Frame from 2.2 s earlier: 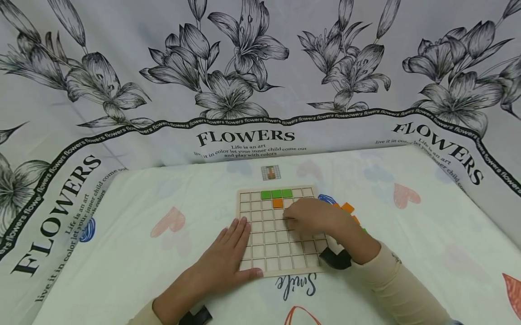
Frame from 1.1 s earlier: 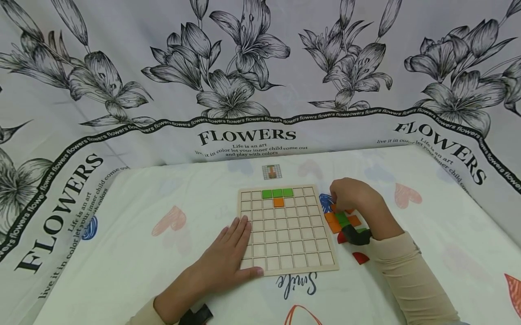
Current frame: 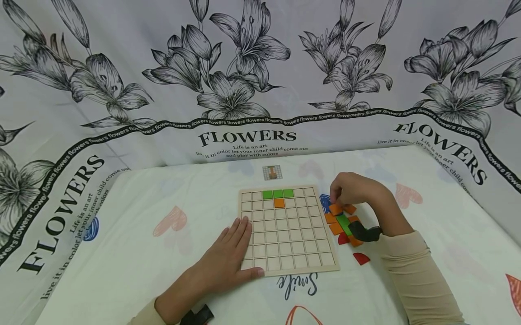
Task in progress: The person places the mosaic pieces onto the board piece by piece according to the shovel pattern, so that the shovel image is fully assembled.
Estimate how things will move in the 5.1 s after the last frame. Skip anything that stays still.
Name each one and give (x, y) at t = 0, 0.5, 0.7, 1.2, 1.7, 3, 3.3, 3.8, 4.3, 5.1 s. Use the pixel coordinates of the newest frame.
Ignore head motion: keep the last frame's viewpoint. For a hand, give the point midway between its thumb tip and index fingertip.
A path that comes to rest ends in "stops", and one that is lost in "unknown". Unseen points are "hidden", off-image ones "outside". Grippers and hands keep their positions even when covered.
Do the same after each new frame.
orange square tile: (335, 209) (326, 208) (322, 208) (315, 210) (306, 211) (280, 212) stops
right hand: (332, 206) (323, 204) (319, 204) (312, 206) (304, 208) (276, 210) (276, 212) (275, 214) (282, 215) (325, 218)

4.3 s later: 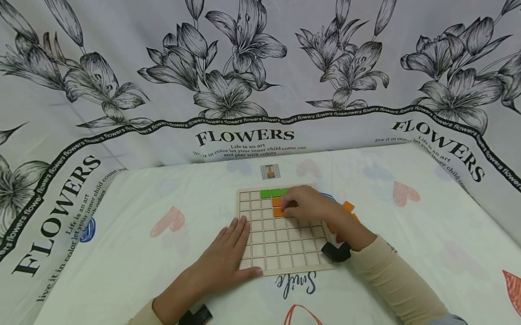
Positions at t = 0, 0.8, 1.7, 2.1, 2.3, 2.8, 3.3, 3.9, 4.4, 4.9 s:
orange square tile: (328, 218) (328, 218) (329, 218) (329, 218) (329, 218) (321, 216) (311, 219) (301, 220) (296, 222) (292, 223)
right hand: (279, 214) (323, 218) (325, 219) (327, 218) (328, 217) (318, 215) (307, 219) (297, 221) (291, 222) (286, 223)

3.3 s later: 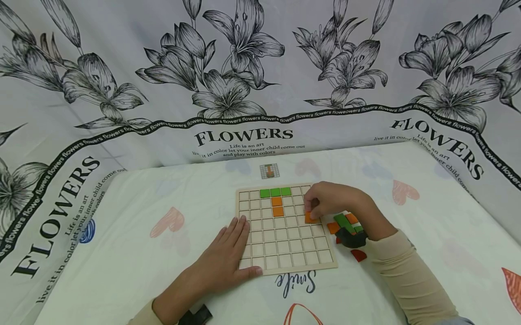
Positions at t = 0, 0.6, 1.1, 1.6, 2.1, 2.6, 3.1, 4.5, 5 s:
orange square tile: (310, 218) (300, 220) (295, 221) (291, 222) (286, 218) (278, 219) stops
right hand: (306, 218) (296, 220) (290, 222) (285, 223) (279, 219) (271, 219) (270, 221) (326, 226) (325, 215)

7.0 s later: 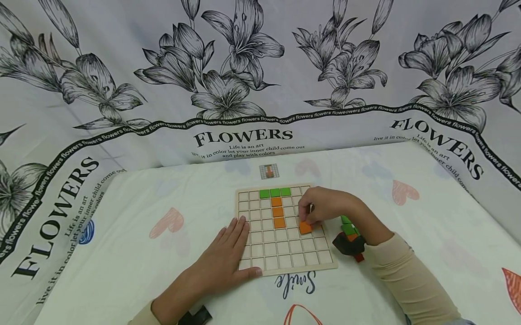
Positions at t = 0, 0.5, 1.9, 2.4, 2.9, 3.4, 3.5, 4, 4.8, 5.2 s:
orange square tile: (305, 227) (290, 232) (268, 236) stops
orange square tile: (347, 206) (347, 206) (347, 206) (347, 206) (347, 206) (347, 206) (347, 206) (345, 206) (341, 203) (337, 203)
right hand: (302, 224) (286, 229) (264, 238) (264, 239) (264, 240) (291, 234) (305, 228) (343, 207) (339, 203) (333, 202)

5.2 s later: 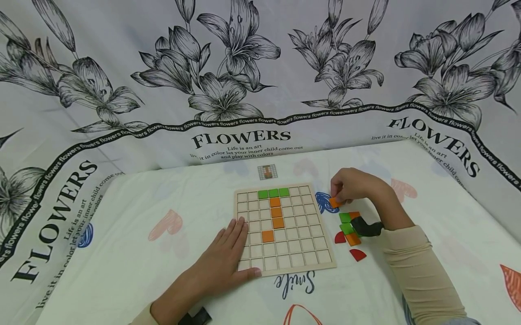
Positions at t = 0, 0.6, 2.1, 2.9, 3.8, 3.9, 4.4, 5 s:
orange square tile: (335, 202) (328, 204) (312, 219) (300, 229) (281, 234) stops
right hand: (331, 202) (324, 203) (308, 216) (294, 226) (276, 233) stops

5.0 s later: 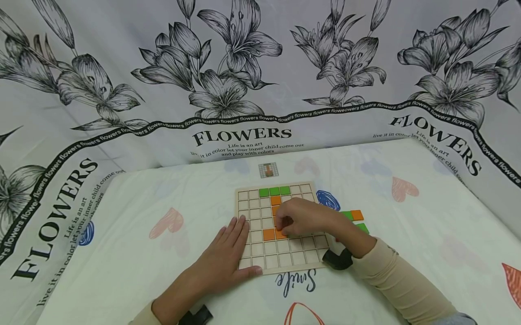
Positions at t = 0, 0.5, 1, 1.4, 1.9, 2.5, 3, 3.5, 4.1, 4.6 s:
orange square tile: (357, 215) (357, 215) (357, 215) (353, 213) hidden hidden (325, 203) (319, 208) (311, 215) (301, 220)
right hand: (276, 235) (290, 228) (349, 212) (340, 212) (330, 207) (329, 205) (323, 208) (316, 215) (306, 223) (294, 229)

